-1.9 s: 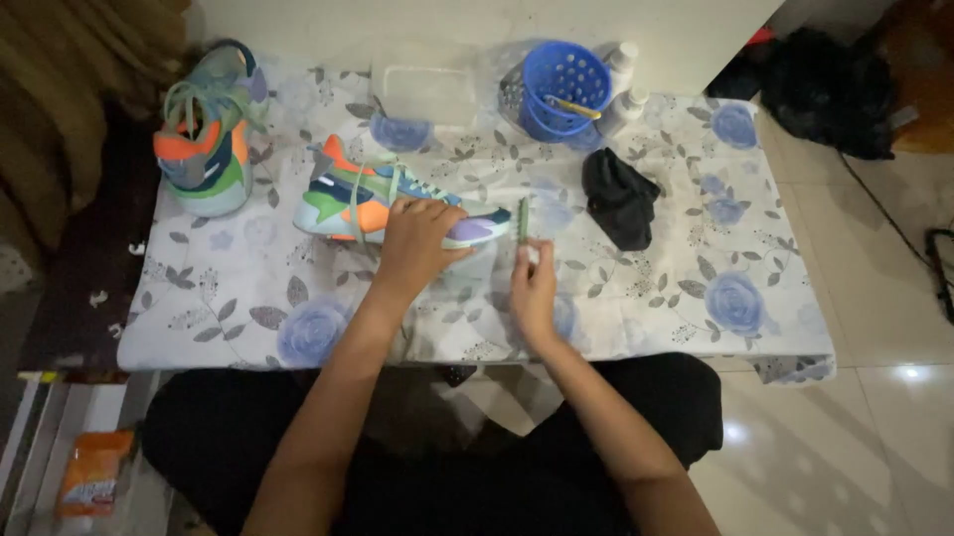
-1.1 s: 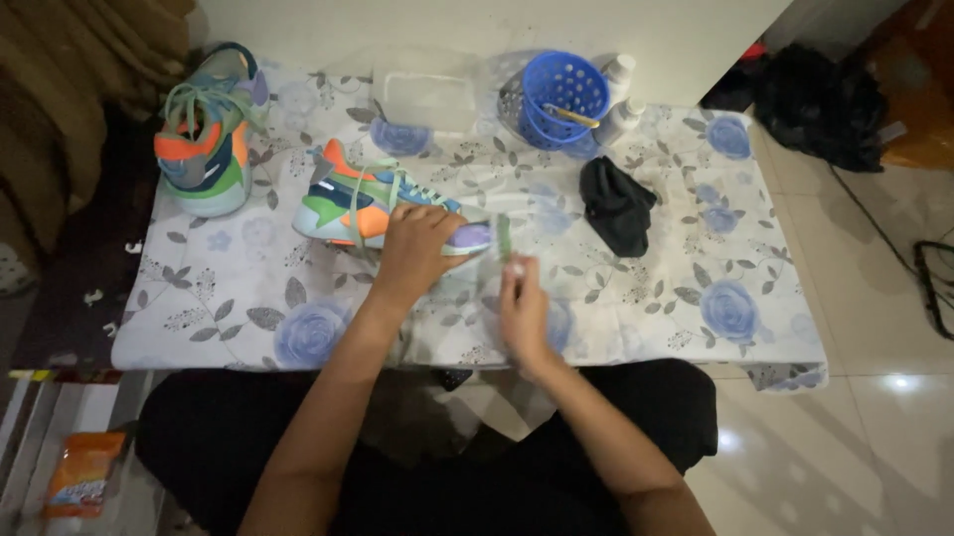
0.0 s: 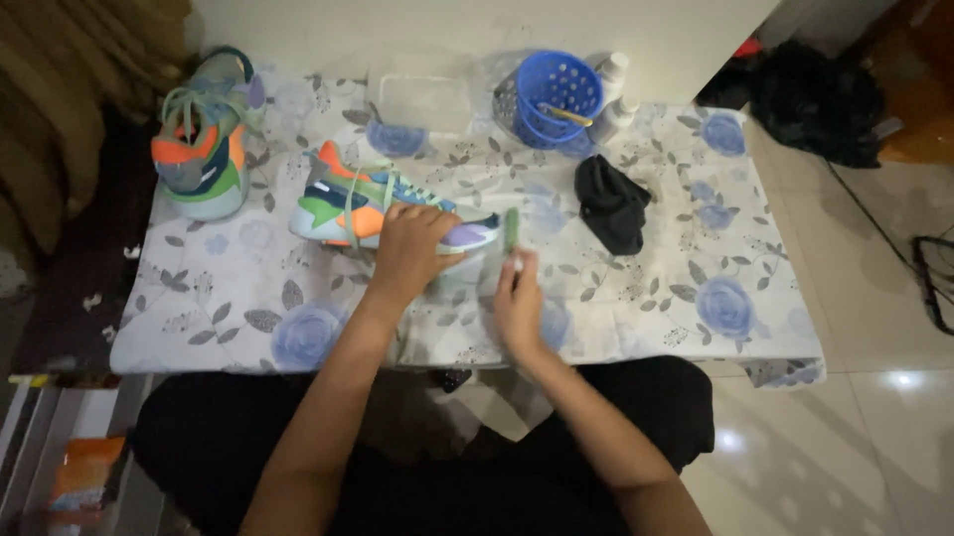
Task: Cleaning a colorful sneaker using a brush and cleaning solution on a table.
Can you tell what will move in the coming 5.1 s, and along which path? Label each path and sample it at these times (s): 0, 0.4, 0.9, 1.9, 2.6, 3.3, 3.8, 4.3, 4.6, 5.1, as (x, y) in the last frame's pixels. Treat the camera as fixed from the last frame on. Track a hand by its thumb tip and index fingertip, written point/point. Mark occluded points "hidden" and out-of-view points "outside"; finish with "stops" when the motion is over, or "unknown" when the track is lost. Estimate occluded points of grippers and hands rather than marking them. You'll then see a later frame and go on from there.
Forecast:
colorful sneaker: (386, 211) (386, 211) (410, 211) (435, 222) (435, 225) (437, 227) (433, 225) stops
green scrub brush: (510, 235) (503, 244) (547, 213) (541, 248) (546, 245) (543, 264) (548, 255) (549, 243) (546, 239) (544, 250)
left hand: (464, 257)/(458, 226) (462, 256)/(459, 225) (474, 248)/(462, 217) (484, 271)/(471, 236) (484, 282)/(473, 246) (487, 280)/(477, 246) (486, 276)/(476, 239) (486, 277)/(476, 243) (484, 276)/(476, 239) (478, 277)/(470, 239)
right hand: (504, 265)/(507, 255) (498, 275)/(501, 262) (566, 236)/(553, 218) (558, 223)/(549, 251) (561, 219)/(561, 250) (559, 235)/(559, 259) (570, 228)/(561, 250) (564, 223)/(557, 250) stops

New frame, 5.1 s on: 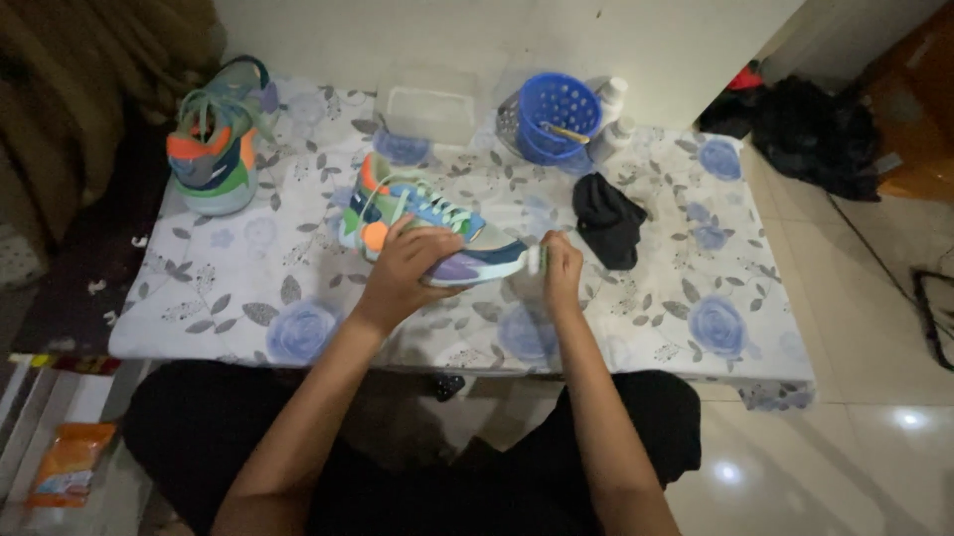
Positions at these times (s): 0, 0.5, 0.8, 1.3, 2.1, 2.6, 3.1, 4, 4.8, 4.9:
colorful sneaker: (425, 229) (415, 227) (413, 222) stops
green scrub brush: (538, 259) (527, 277) (528, 268) (521, 256) (512, 256) (509, 264) (505, 249) (512, 242) (503, 278) (511, 270)
left hand: (471, 281)/(464, 243) (460, 289)/(453, 246) (457, 286)/(447, 241) (454, 284)/(439, 241) (447, 282)/(430, 238) (442, 274)/(423, 230) (444, 272)/(425, 232) (449, 275)/(434, 231) (459, 287)/(447, 244) (458, 284)/(447, 238)
right hand: (553, 233)/(545, 260) (538, 245)/(523, 270) (528, 228)/(518, 254) (494, 249)/(513, 239) (503, 242)/(496, 242) (518, 229)/(505, 259) (494, 233)/(492, 249) (510, 241)/(503, 249) (505, 251)/(531, 240) (517, 244)/(538, 238)

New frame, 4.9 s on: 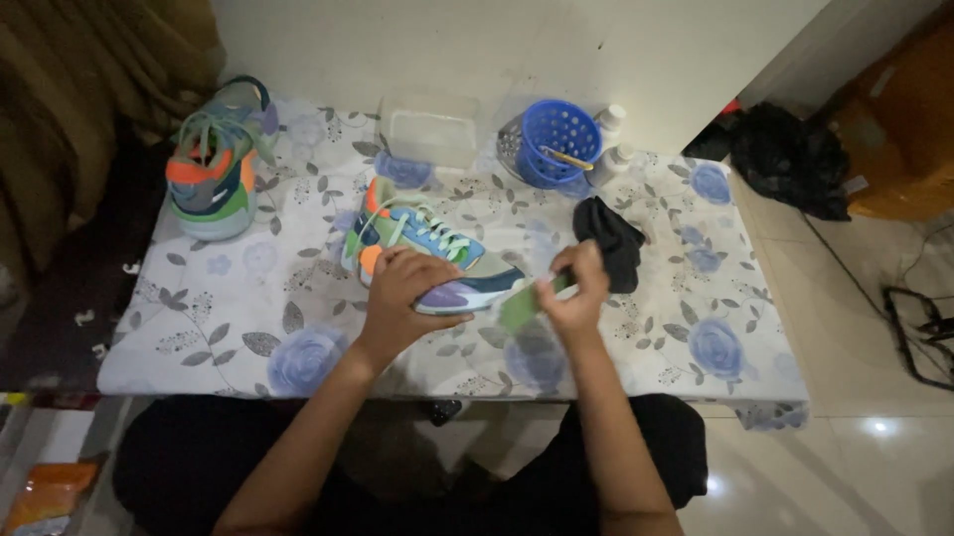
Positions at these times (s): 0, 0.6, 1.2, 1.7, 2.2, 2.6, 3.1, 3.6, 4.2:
green scrub brush: (526, 304) (515, 314) (525, 311) (542, 287) (531, 302) (551, 278) (534, 295) (518, 302) (519, 289)
right hand: (534, 278)/(553, 271) (528, 278)/(556, 277) (537, 275)/(564, 288) (562, 263)/(585, 270) (552, 271)/(572, 277) (575, 253)/(584, 269) (557, 260)/(564, 271) (538, 269)/(569, 274) (537, 268)/(566, 270)

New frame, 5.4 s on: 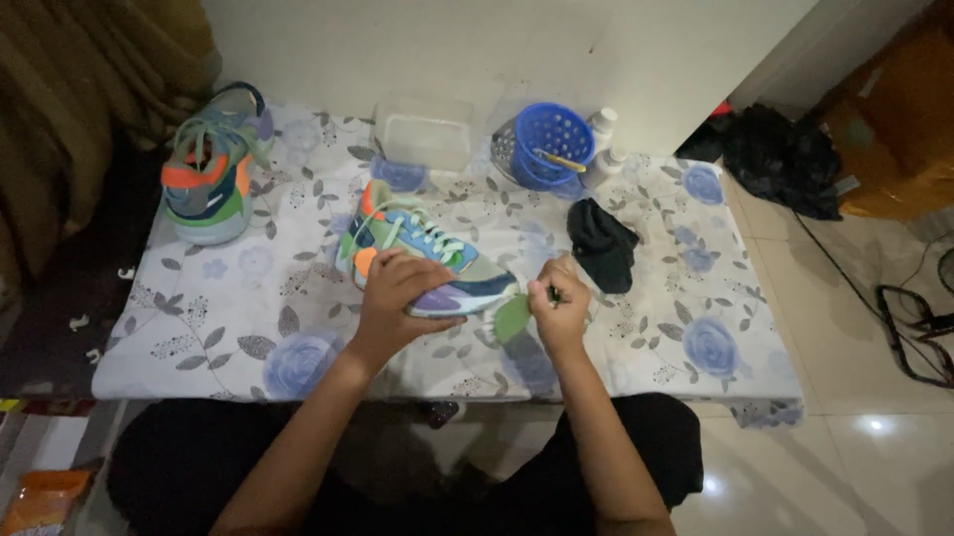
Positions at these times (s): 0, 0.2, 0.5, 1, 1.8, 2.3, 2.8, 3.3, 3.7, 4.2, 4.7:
colorful sneaker: (422, 255) (420, 254) (421, 253) (417, 253) (417, 258) (422, 251) (449, 285) (458, 261) (436, 254) (442, 250) (445, 245)
green scrub brush: (514, 316) (531, 290) (524, 301) (528, 275) (527, 302) (537, 256) (527, 271) (522, 280) (515, 290) (508, 311) (513, 308)
left hand: (466, 316)/(455, 276) (466, 318)/(453, 275) (464, 319)/(455, 278) (463, 314)/(449, 274) (464, 317)/(450, 277) (449, 307)/(425, 266) (487, 355)/(471, 329) (438, 315)/(468, 298) (455, 320)/(446, 278) (466, 316)/(466, 285) (464, 309)/(463, 281)
right hand: (529, 275)/(540, 304) (554, 261)/(556, 292) (545, 268)/(551, 295) (547, 257)/(552, 290) (541, 262)/(541, 302) (543, 251)/(533, 269) (524, 275)/(485, 286) (531, 276)/(517, 295) (532, 281)/(529, 307) (520, 294)/(532, 315) (524, 286)/(544, 304)

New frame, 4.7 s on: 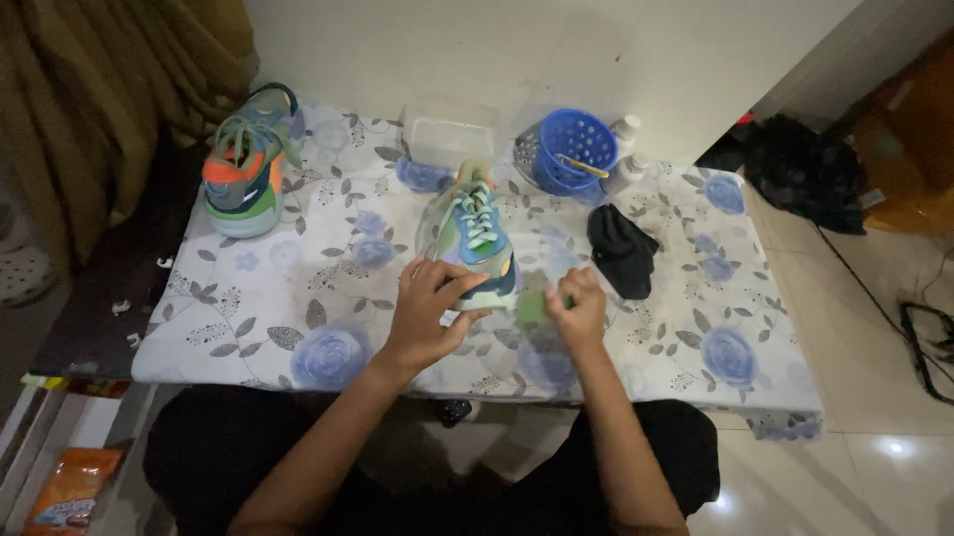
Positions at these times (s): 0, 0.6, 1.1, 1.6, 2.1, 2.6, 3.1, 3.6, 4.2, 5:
colorful sneaker: (473, 241) (470, 239) (479, 243) (484, 242) (481, 243) (481, 243) (486, 249) stops
green scrub brush: (534, 307) (524, 306) (527, 314) (545, 297) (533, 312) (531, 311) (534, 321) (533, 325) (519, 329) (525, 329)
left hand: (488, 304)/(490, 276) (486, 300)/(487, 272) (489, 309)/(500, 282) (493, 315)/(498, 284) (492, 316)/(497, 281) (491, 319)/(497, 286) (485, 328)/(500, 298) (486, 329)/(506, 302) (485, 334)/(499, 306) (492, 337)/(499, 310)

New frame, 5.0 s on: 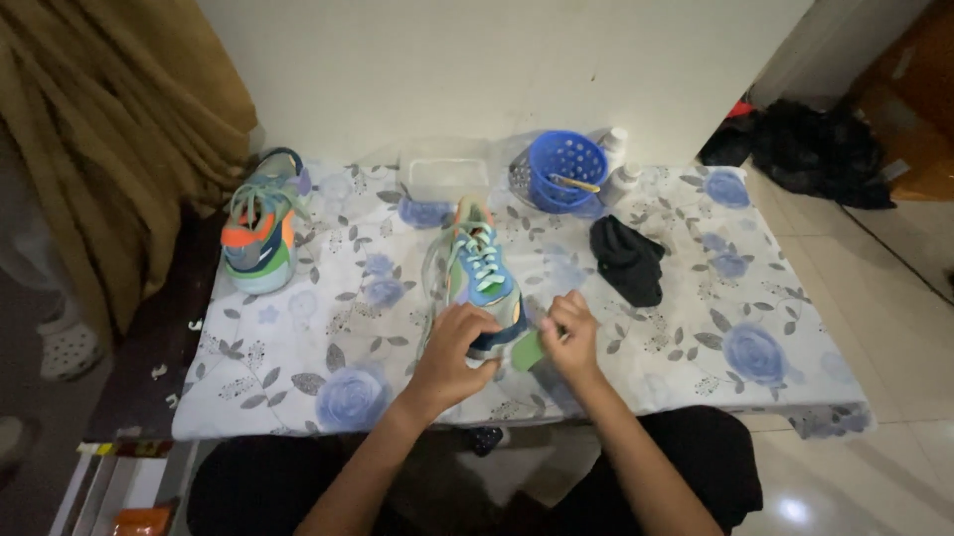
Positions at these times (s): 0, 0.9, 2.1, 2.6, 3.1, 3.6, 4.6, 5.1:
green scrub brush: (529, 348) (543, 313) (533, 340) (537, 326) (537, 322) (535, 342) (522, 346) (542, 320)
right hand: (541, 312)/(557, 335) (559, 289)/(556, 314) (543, 307)/(544, 328) (546, 302)/(547, 320) (555, 295)/(542, 316) (539, 308)/(541, 320) (532, 311)/(544, 329) (554, 296)/(571, 318)

